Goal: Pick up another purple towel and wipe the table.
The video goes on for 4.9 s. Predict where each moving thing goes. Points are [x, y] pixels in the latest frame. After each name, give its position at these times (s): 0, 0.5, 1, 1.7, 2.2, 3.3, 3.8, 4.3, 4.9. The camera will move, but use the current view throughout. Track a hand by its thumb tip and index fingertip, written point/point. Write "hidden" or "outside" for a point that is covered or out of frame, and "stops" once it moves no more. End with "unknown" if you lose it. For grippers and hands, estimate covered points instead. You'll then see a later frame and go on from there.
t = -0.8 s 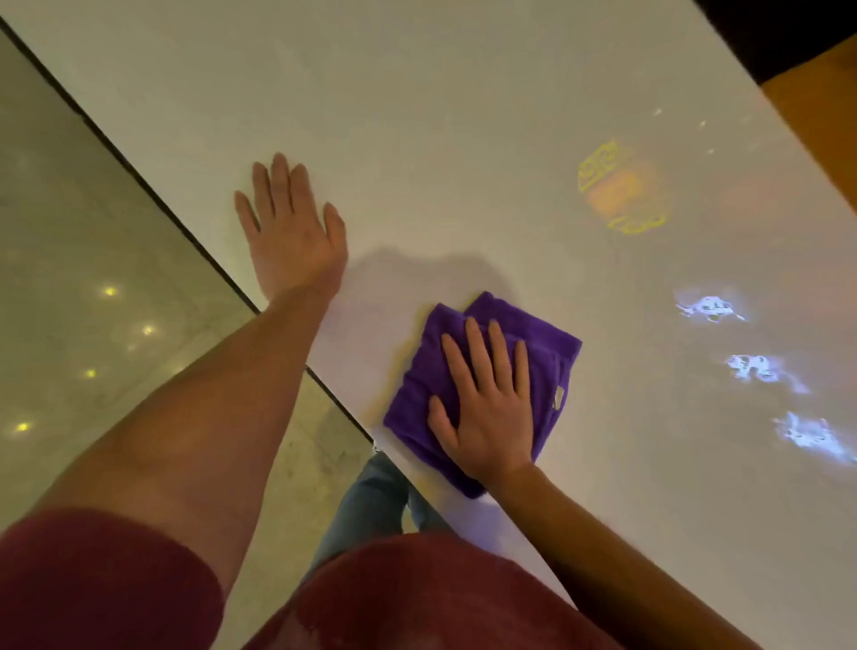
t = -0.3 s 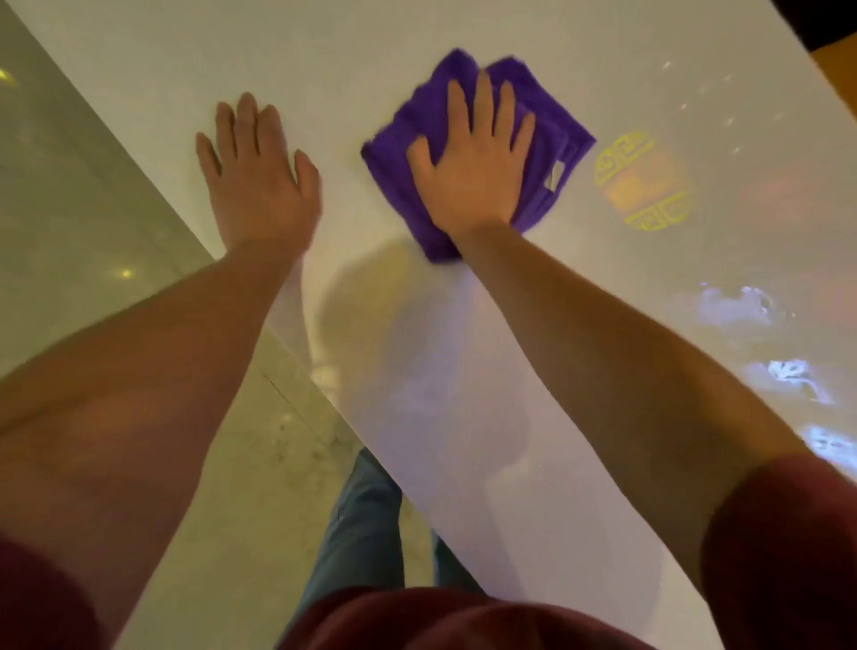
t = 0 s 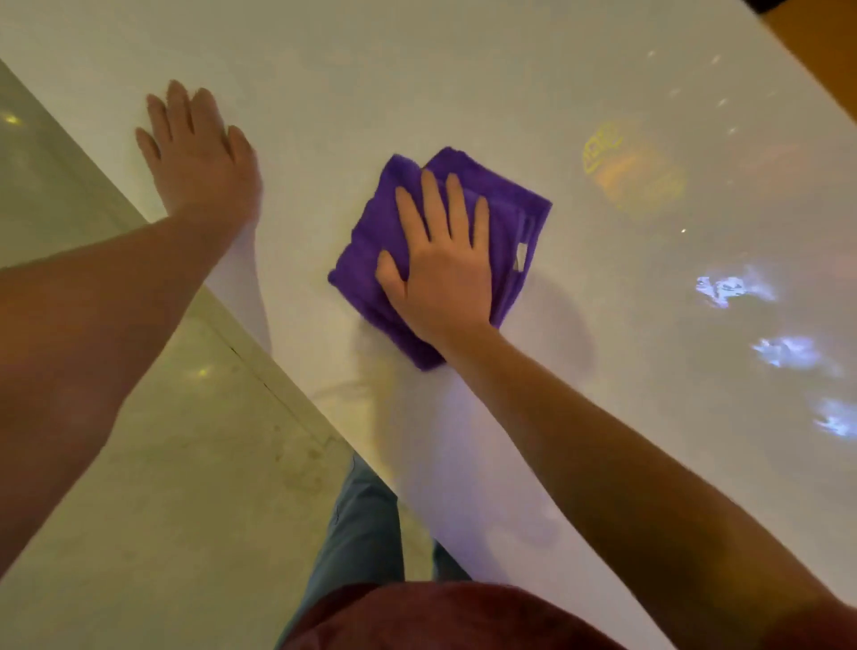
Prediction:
purple towel with white tag: [441, 253] [540, 350] [525, 199] [639, 167] [583, 462] outside outside [793, 535] [785, 303]
left hand: [227, 134]/[185, 89] [408, 217]/[379, 175] [402, 214]/[382, 172] [401, 217]/[382, 175] [408, 218]/[383, 175] [704, 284]/[674, 232] [712, 287]/[685, 233] [707, 286]/[680, 233] [622, 199]/[616, 152]
right hand: [385, 249]/[408, 190] [483, 343]/[508, 286] [477, 183]/[508, 137] [600, 134]/[636, 106] [533, 443]/[571, 393] [824, 467]/outside outside [748, 507]/[795, 475] [749, 272]/[790, 251]

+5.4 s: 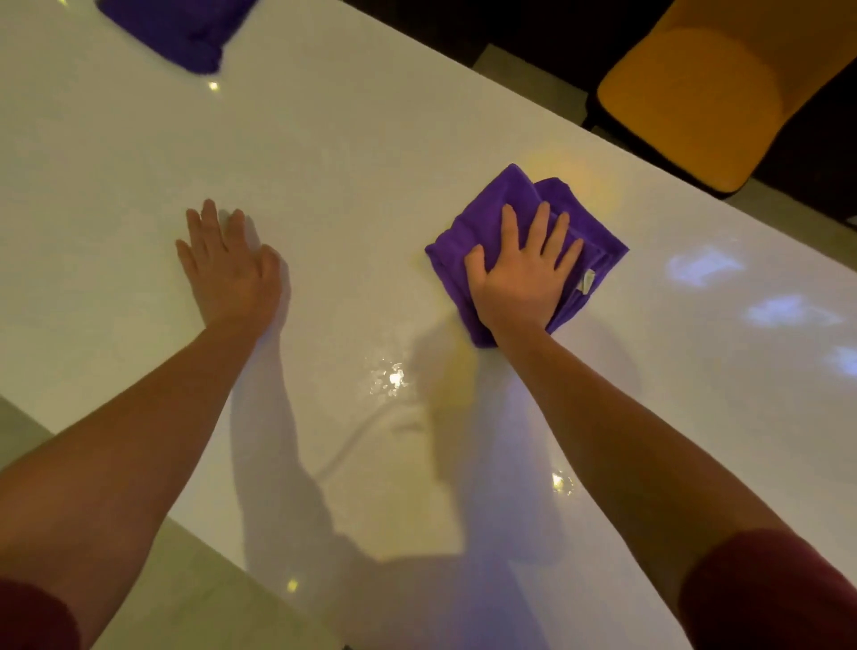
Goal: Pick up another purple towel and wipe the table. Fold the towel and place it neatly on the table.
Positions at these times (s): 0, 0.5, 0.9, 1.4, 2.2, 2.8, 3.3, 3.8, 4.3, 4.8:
purple towel with white tag: [525, 255] [409, 155] [305, 150] [286, 401] [255, 232] [72, 295] [172, 330] outside outside outside
left hand: [256, 251]/[227, 214] [144, 267]/[94, 250] [128, 260]/[89, 246] [83, 260]/[71, 255] [99, 275]/[87, 250] outside [65, 312]/[73, 302] outside outside outside
right hand: [482, 243]/[516, 211] [362, 147]/[397, 116] [253, 151]/[285, 115] [244, 418]/[249, 362] [208, 229]/[249, 191] [12, 311]/[42, 267] [158, 317]/[168, 293] outside outside outside

